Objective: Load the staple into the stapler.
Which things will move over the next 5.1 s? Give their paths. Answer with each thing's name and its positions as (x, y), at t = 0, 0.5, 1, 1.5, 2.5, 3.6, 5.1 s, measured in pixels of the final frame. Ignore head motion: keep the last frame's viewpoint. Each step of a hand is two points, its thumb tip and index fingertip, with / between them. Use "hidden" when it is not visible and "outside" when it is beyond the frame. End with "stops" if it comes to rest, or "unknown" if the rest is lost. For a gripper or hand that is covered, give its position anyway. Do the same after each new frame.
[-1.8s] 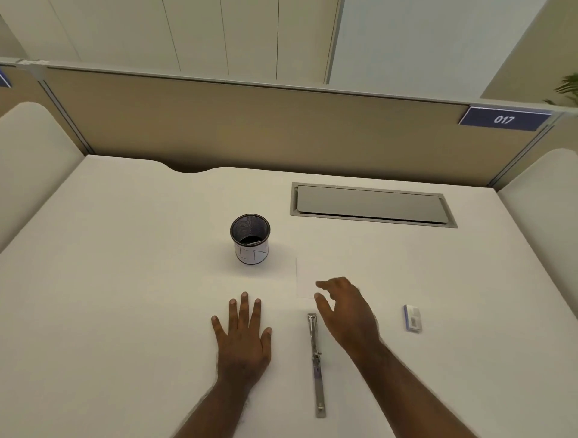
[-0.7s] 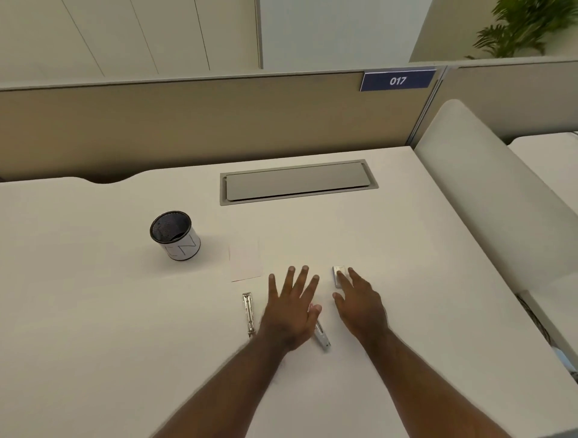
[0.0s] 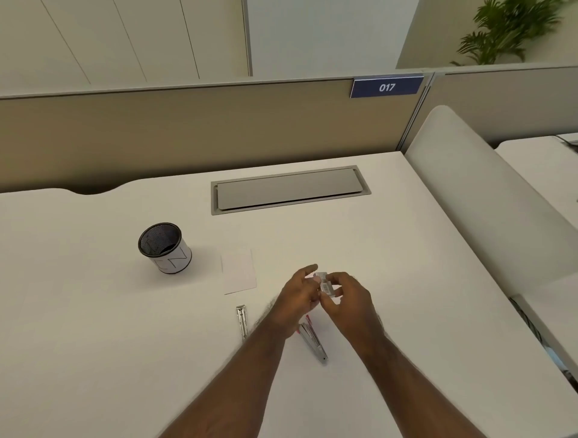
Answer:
small blue and white staple box: (325, 284) (294, 289) (293, 291) (296, 293) (301, 297) (303, 300) (315, 324)
left hand: (318, 278)/(320, 269) (286, 283)/(289, 277) (277, 281)/(286, 276) (282, 283)/(289, 283) (289, 283)/(291, 287) (295, 288)/(291, 292) (310, 296)/(320, 295)
right hand: (320, 291)/(324, 279) (301, 309)/(298, 297) (301, 318)/(307, 315) (311, 302)/(307, 304) (311, 307)/(313, 310) (315, 304)/(324, 308) (314, 306)/(306, 295)

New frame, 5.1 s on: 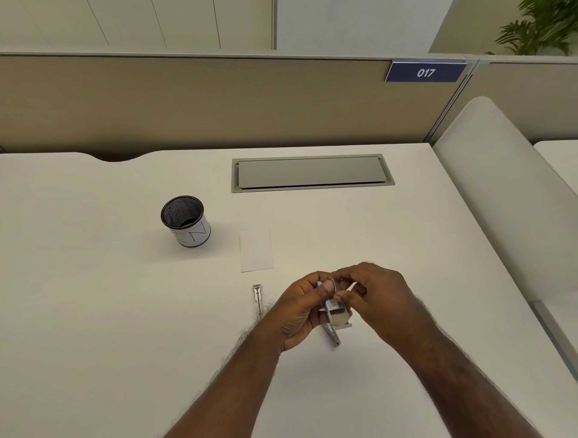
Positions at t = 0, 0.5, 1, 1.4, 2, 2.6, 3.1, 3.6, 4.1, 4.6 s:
small blue and white staple box: (335, 310) (335, 313) (333, 310) (332, 312) (333, 318) (329, 317) (330, 315) (329, 318) (330, 319) (322, 320)
short strip of metal staples: (333, 284) (338, 288) (333, 289) (337, 291) (340, 296) (339, 293) (341, 296) (342, 293) (343, 290) (344, 287)
left hand: (335, 282)/(344, 282) (335, 287)/(344, 289) (331, 282)/(346, 285) (334, 286)/(343, 295) (338, 293)/(344, 302) (335, 294)/(342, 298) (336, 293)/(343, 294) (336, 291)/(345, 295) (341, 294)/(348, 296) (342, 290)/(347, 283)
right hand: (339, 292)/(331, 280) (341, 295)/(334, 286) (340, 295)/(337, 290) (340, 294)/(333, 285) (339, 302)/(338, 296) (342, 301)/(338, 293) (343, 301)/(338, 291) (340, 302)/(337, 297) (342, 303)/(344, 295) (349, 290)/(344, 285)

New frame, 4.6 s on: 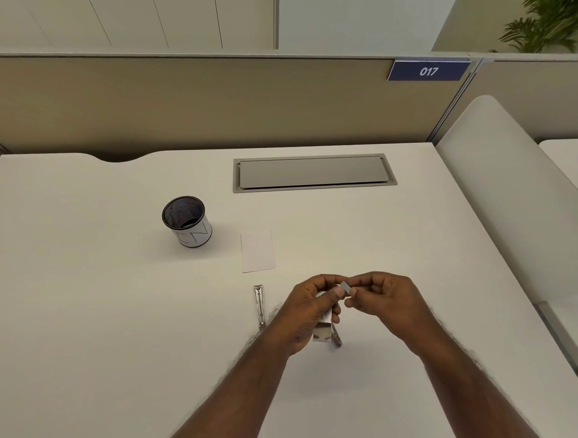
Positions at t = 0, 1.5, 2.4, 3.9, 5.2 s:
small blue and white staple box: (323, 321) (322, 323) (327, 293) (334, 306) (350, 295)
short strip of metal staples: (346, 288) (350, 293) hidden hidden (274, 312)
left hand: (344, 291)/(349, 284) (347, 287)/(346, 287) (327, 266)/(331, 269) (339, 279)/(346, 284) (273, 304)/(276, 305)
right hand: (351, 291)/(346, 286) (352, 293)/(349, 293) (344, 306)/(344, 311) (338, 317)/(333, 298) (276, 313)/(274, 309)

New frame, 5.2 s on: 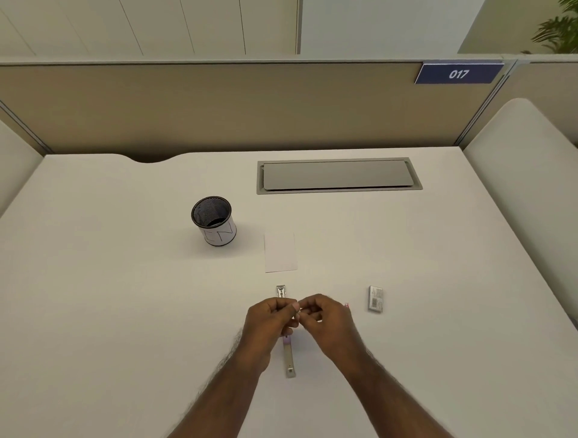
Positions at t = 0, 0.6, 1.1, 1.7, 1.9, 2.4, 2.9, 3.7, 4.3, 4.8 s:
purple and silver stapler: (286, 336) (286, 336) (279, 329) (284, 327) (284, 332) (292, 332) (294, 334) (298, 347) (288, 339) (301, 340)
short strip of metal staples: (297, 312) (298, 320) (298, 323) (298, 326) (299, 327) (303, 302) hidden hidden (302, 327) hidden
left hand: (296, 305)/(298, 306) (267, 317)/(273, 310) (281, 331)/(286, 327) (285, 316)/(287, 319) (288, 318)/(291, 315) (297, 316)/(304, 306) (300, 314)/(307, 302) (304, 323)/(315, 313) (293, 316)/(302, 306) (307, 317)/(316, 312)
right hand: (299, 314)/(297, 309) (300, 325)/(297, 322) (287, 327)/(286, 327) (292, 331)/(290, 330) (298, 333)/(297, 330) (304, 306)/(301, 297) (299, 310)/(298, 310) (305, 314)/(306, 314) (298, 334)/(301, 320) (311, 311)/(305, 307)

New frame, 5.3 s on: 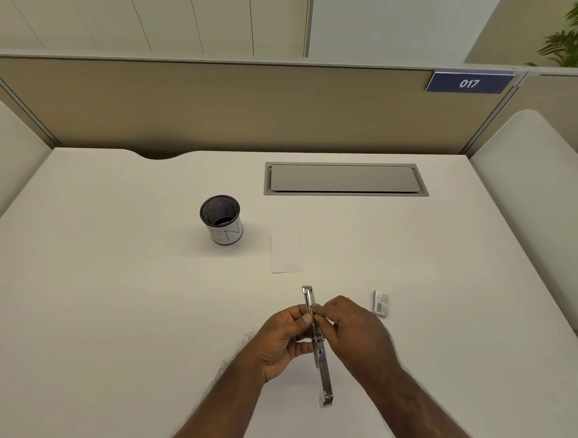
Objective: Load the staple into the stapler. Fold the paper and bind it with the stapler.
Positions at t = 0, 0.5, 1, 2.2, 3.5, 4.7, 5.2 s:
purple and silver stapler: (318, 342) (313, 332) (304, 313) (299, 339) (289, 324) stops
small white paper: (286, 253) (286, 253) (286, 253) (286, 253) (285, 251) (284, 265) (282, 267)
left hand: (315, 316)/(325, 311) (308, 306)/(316, 301) (293, 296)/(301, 291) (285, 307)/(293, 305) (285, 264)/(280, 258) (273, 264)/(285, 261) (279, 265)/(285, 260)
right hand: (316, 314)/(307, 303) (313, 323)/(318, 287) (332, 318)/(333, 307) (290, 332)/(297, 333) (289, 301)/(297, 299) (308, 273)/(301, 250) (303, 296)/(287, 261)

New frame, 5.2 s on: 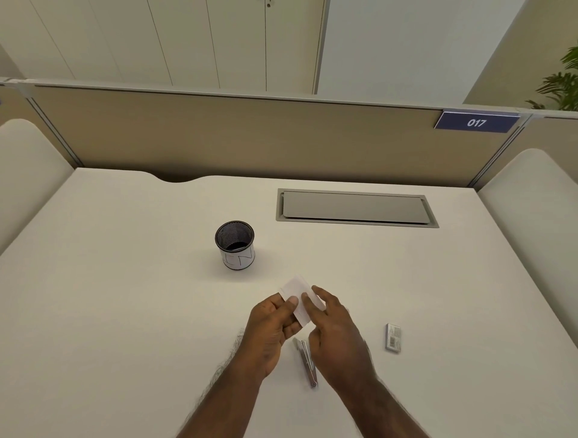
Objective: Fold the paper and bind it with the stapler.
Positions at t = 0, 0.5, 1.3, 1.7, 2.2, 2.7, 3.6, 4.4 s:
purple and silver stapler: (307, 363) (307, 363) (307, 363) (307, 363) (306, 354) (320, 311) (317, 316) (321, 328)
small white paper: (300, 299) (297, 303) (301, 320) (299, 317) (278, 315) (284, 305) (298, 310) (284, 305)
left hand: (294, 295)/(300, 290) (294, 301)/(299, 294) (299, 295)/(300, 298) (294, 310)/(299, 304) (269, 313)/(275, 309) (274, 299)/(275, 289) (291, 301)/(295, 291) (274, 300)/(277, 296)
right hand: (318, 329)/(302, 291) (310, 301)/(310, 295) (308, 320)/(309, 321) (311, 318)/(311, 318) (296, 358)/(314, 335) (312, 312)/(308, 306) (302, 309)/(303, 313) (303, 317)/(313, 319)

